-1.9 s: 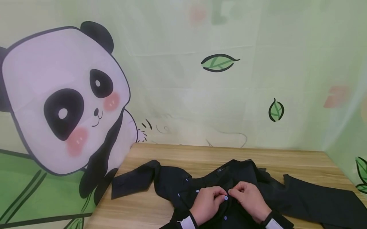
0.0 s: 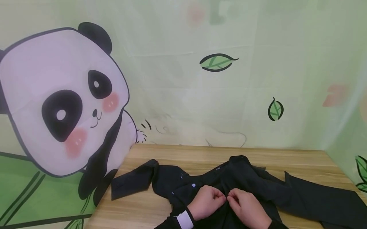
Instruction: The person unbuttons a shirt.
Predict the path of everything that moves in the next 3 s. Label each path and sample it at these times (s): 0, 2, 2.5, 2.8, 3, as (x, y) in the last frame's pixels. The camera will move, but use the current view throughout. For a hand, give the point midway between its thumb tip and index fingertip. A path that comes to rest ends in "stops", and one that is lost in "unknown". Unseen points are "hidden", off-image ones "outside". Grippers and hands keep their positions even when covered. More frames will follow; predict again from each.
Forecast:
left hand: (221, 194) (171, 166) (174, 179) unknown
right hand: (222, 193) (269, 176) (256, 168) unknown

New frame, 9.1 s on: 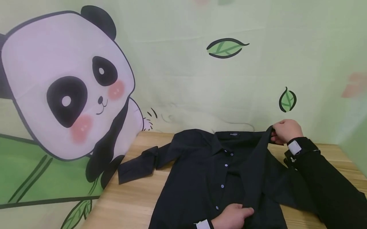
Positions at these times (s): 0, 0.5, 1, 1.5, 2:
right hand: (266, 129) (232, 141) (223, 150) (230, 164) unknown

